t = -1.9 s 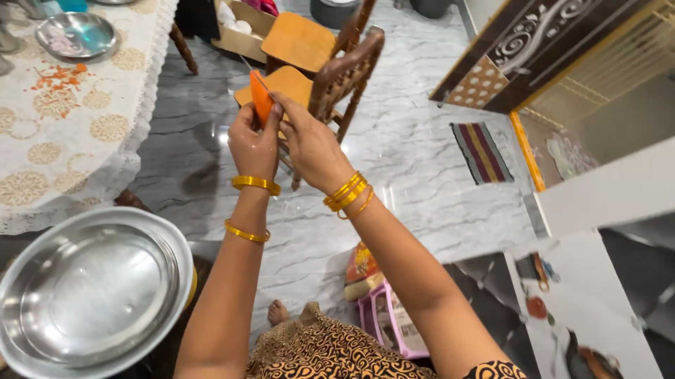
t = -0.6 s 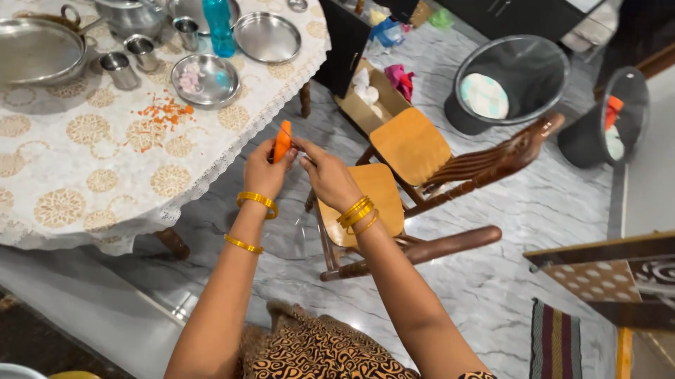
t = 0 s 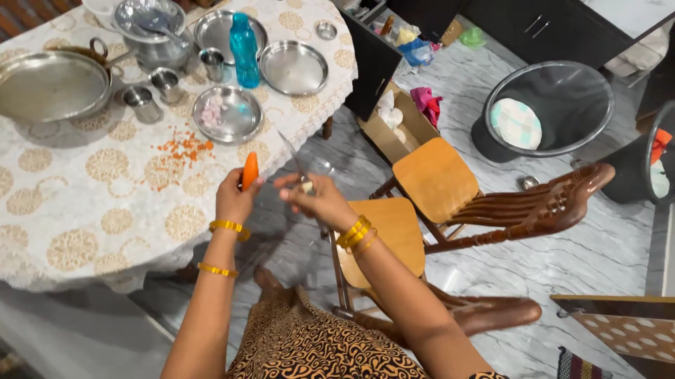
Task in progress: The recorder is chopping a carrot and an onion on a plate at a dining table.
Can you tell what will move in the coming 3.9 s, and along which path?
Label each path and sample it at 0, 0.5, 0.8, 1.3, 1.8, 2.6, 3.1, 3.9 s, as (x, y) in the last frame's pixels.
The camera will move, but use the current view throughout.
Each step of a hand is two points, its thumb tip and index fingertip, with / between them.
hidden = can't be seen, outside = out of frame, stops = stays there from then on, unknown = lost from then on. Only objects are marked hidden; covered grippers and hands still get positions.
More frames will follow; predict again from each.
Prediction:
peeled orange carrot: (250, 172) (207, 170) (182, 151) (143, 137) (156, 132) (212, 106) (236, 106) (223, 102)
small kitchen knife: (296, 164) (315, 218) (311, 95) hidden hidden (265, 96) (257, 99) (225, 81)
left hand: (261, 180)/(250, 175) (218, 176)/(211, 174) (194, 155)/(189, 156) (157, 140)/(151, 139) (171, 137)/(163, 136) (210, 97)/(214, 98) (241, 99)/(242, 100) (227, 97)/(230, 96)
right hand: (284, 196)/(280, 188) (310, 245)/(305, 240) (273, 139)/(280, 138) (295, 164)/(294, 187) unknown

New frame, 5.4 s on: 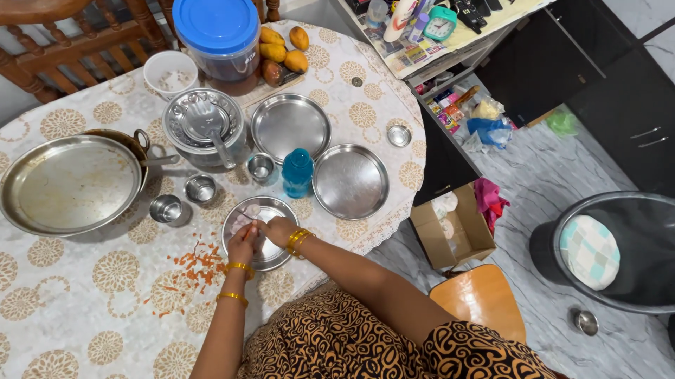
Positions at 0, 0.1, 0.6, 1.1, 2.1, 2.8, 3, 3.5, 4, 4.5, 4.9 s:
peeled orange carrot: (251, 231) (250, 231) (251, 229) (253, 240) (262, 260) (272, 267) (274, 268) (279, 269) stops
small kitchen knife: (254, 219) (253, 219) (250, 213) (254, 230) (256, 245) (269, 258) (271, 256) (276, 256) stops
left hand: (255, 228)/(257, 223) (255, 226)/(256, 222) (257, 224)/(258, 218) (258, 237)/(256, 231) (270, 256)/(268, 248) (276, 261)/(274, 256) (278, 262)/(276, 256) (286, 263)/(281, 256) stops
right hand: (253, 221)/(272, 237) (253, 220)/(271, 235) (253, 217)/(270, 234) (252, 233)/(270, 245) (264, 253)/(282, 255) (269, 259)/(293, 261) (274, 260)/(292, 256) (280, 261)/(295, 257) (279, 261)/(297, 256) (280, 261)/(295, 252) (280, 259)/(300, 257)

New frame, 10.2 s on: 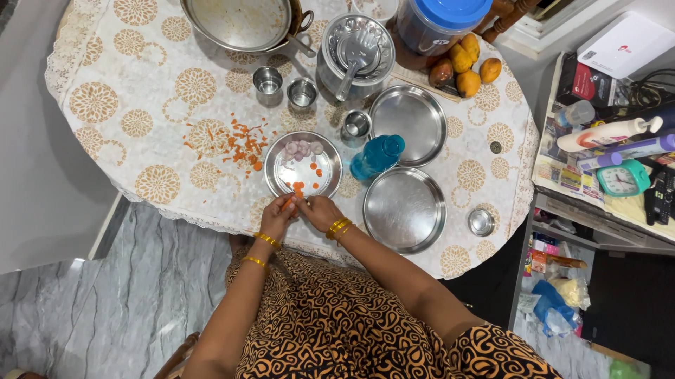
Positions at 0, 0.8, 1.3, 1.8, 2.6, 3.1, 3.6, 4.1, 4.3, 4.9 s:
small kitchen knife: (296, 197) (296, 191) (296, 186) (299, 186) (295, 195) (297, 186) (294, 188) (303, 185) (295, 190) (299, 181)
right hand: (294, 199)/(308, 212) (300, 198)/(307, 206) (298, 196)/(306, 214) (299, 193)/(305, 207) (296, 195)/(304, 213) (298, 192)/(309, 215) (299, 191)/(309, 216) (301, 193)/(306, 195) (297, 194)/(302, 193) (297, 191)/(308, 199)

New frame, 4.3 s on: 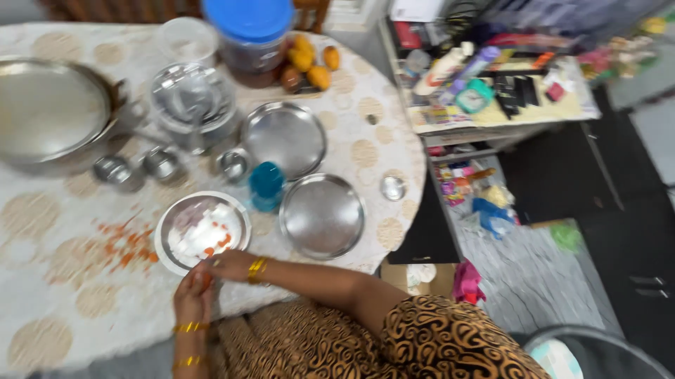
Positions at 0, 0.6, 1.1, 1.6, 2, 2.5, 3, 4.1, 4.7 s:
peeled orange carrot: (200, 278) (204, 270) (200, 263) (203, 260) (203, 262) (203, 266) (203, 267) (202, 274) (199, 268)
small kitchen knife: (200, 265) (197, 256) (194, 254) (194, 256) (196, 251) (196, 255) (196, 260) stops

